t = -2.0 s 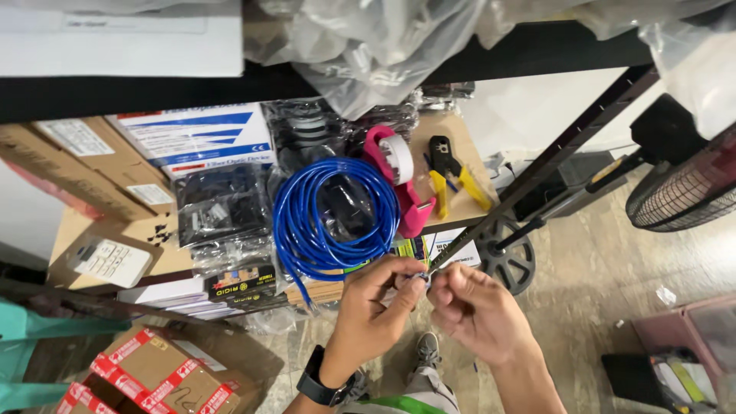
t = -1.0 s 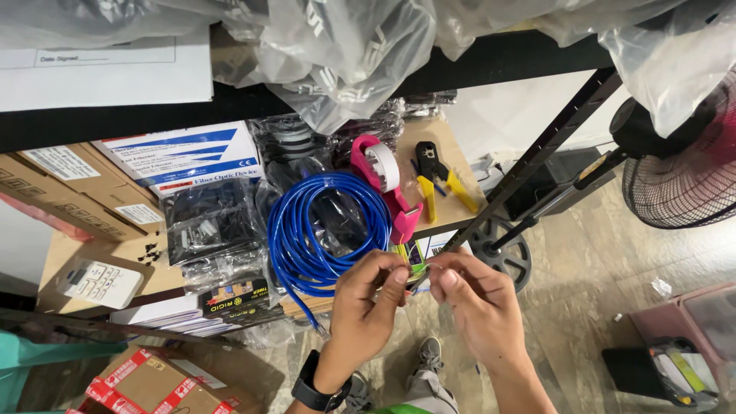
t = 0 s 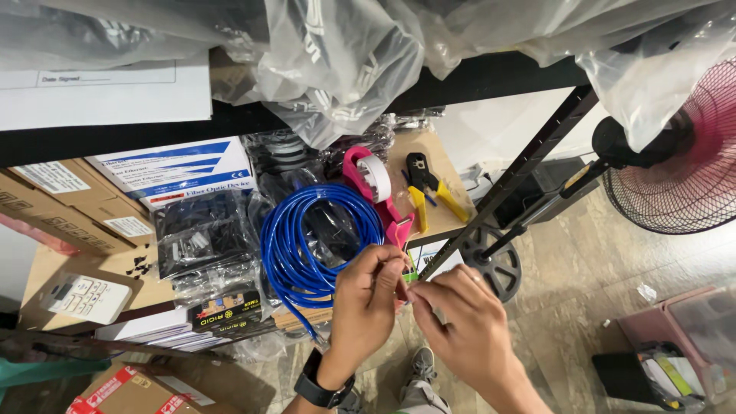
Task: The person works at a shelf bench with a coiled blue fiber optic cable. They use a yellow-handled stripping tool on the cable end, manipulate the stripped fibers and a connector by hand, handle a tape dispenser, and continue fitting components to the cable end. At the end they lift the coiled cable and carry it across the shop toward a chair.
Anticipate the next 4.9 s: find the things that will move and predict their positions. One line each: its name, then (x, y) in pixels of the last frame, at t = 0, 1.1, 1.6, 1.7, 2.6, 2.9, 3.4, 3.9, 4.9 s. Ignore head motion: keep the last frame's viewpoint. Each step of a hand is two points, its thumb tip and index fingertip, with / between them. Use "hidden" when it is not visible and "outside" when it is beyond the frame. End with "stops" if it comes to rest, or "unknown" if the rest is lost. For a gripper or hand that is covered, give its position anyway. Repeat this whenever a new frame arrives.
coiled blue cable: (322, 244) (318, 243) (319, 242) (321, 239) (319, 234) (321, 229) (314, 230) (303, 235) (305, 233)
left hand: (397, 260)/(405, 262) (390, 255)/(393, 256) (384, 260)/(390, 260) (387, 261)/(389, 256) (385, 274)/(380, 271) (420, 268)/(416, 263) (399, 268)/(407, 253) (385, 268)/(378, 247) (342, 263)/(339, 260)
right hand: (415, 297)/(416, 287) (426, 271)/(434, 250) (404, 257)/(399, 262) (410, 268)/(404, 258) (393, 258)/(386, 251) (397, 246)/(389, 250) (388, 241)/(378, 233) (379, 258)/(370, 249) (370, 270)/(364, 263)

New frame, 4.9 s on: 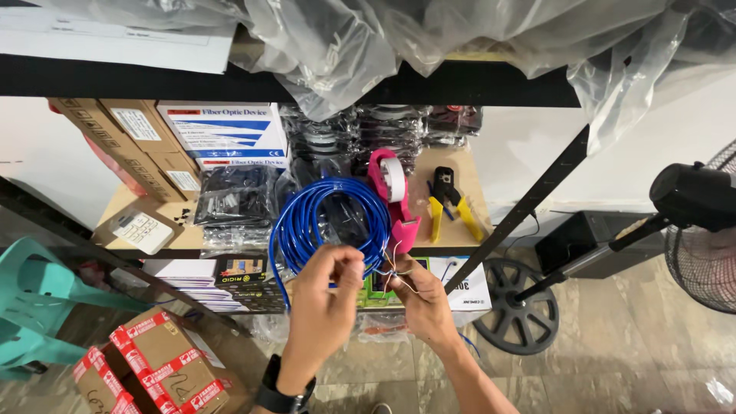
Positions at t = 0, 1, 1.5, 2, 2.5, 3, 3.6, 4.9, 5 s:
left hand: (357, 266)/(356, 263) (380, 299)/(387, 298) (384, 291)/(388, 281) (366, 263)/(377, 279) (389, 263)/(395, 259) (383, 263)/(383, 268) (385, 268)/(377, 273) (398, 250)/(402, 255) (389, 250)/(399, 255)
right hand: (390, 283)/(385, 275) (389, 290)/(384, 280) (385, 285)/(383, 281) (395, 277)/(388, 268) (394, 277)/(390, 270) (400, 279)/(397, 274) (412, 273)/(413, 271) (404, 273)/(406, 271) (406, 273)/(407, 274)

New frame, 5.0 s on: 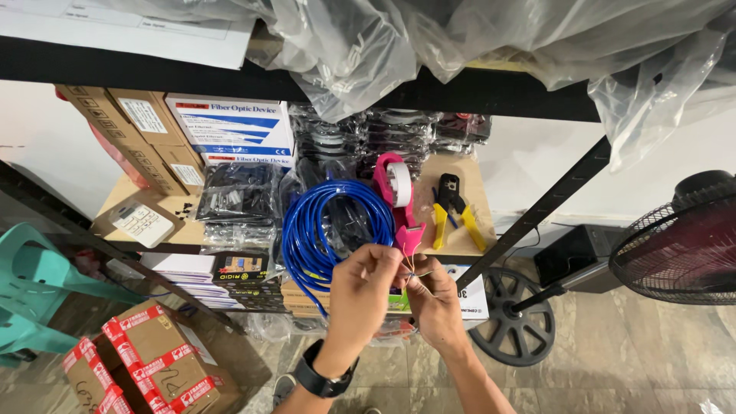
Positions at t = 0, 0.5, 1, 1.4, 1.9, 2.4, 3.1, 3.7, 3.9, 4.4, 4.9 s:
left hand: (391, 255)/(401, 261) (385, 287)/(380, 278) (392, 281)/(388, 273) (394, 291)/(396, 283) (385, 277)/(397, 280) (389, 291)/(386, 264) (390, 281)/(385, 284) (406, 284)/(406, 283) (409, 284)/(406, 282) stops
right hand: (406, 278)/(407, 279) (406, 274)/(404, 273) (401, 274)/(399, 269) (399, 277)/(398, 268) (402, 275)/(400, 270) (401, 273)/(401, 270) (402, 279)/(405, 283) (410, 286)/(409, 281) (432, 259)/(424, 251) (424, 266)/(427, 260) (430, 264)/(435, 261)

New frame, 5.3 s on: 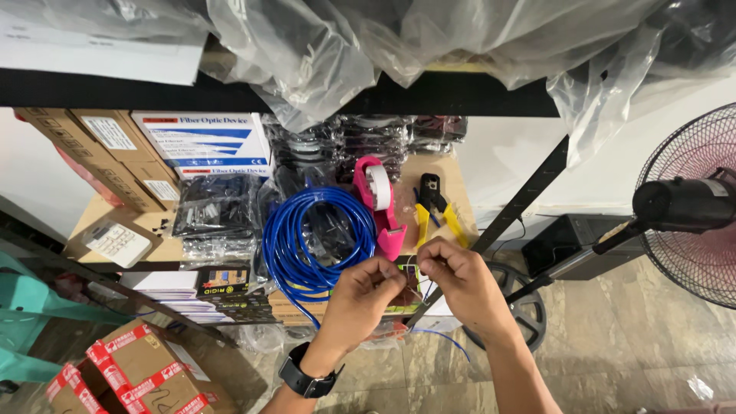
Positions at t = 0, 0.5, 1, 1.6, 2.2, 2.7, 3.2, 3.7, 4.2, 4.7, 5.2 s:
right hand: (422, 264)/(423, 267) (423, 260)/(427, 258) (411, 271)/(412, 261) (409, 261)/(411, 258) (403, 266)/(408, 261) (411, 265)/(414, 265) (404, 258)/(411, 259) (418, 278)/(423, 288) (419, 271)/(419, 278) (412, 297)/(423, 277) (420, 262)/(422, 259)

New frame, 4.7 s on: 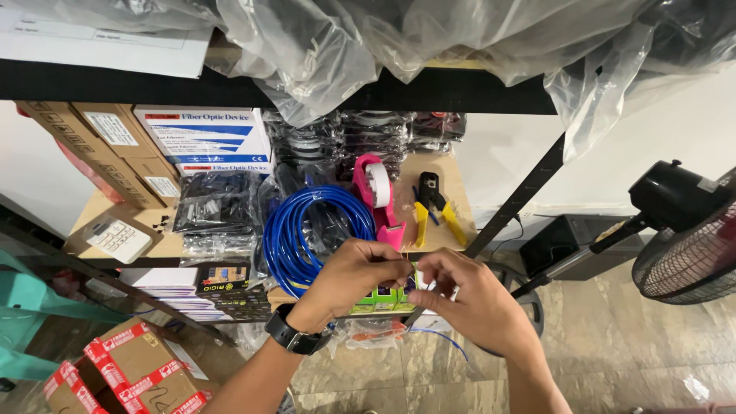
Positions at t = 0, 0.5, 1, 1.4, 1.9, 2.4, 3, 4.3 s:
left hand: (407, 267)/(406, 276) (410, 274)/(409, 279) (410, 271)/(406, 279) (406, 264)/(410, 269) (408, 255)/(411, 259) (408, 262)/(408, 267) (422, 260)/(412, 253) (420, 242)/(425, 241)
right hand: (415, 296)/(426, 277) (423, 262)/(425, 259) (428, 243)/(424, 242) (420, 289)/(416, 285) (395, 279)/(404, 272) (423, 259)/(423, 258) (431, 240)/(429, 241) (436, 248)/(436, 245)

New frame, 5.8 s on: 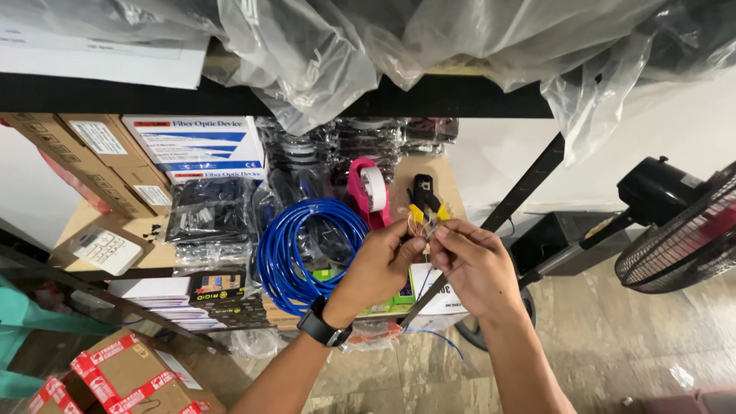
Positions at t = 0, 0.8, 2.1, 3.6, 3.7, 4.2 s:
right hand: (445, 231)/(438, 232) (442, 233)/(437, 236) (452, 233)/(452, 246) (433, 234)/(434, 231) (440, 229)/(442, 232) (431, 224)/(427, 222)

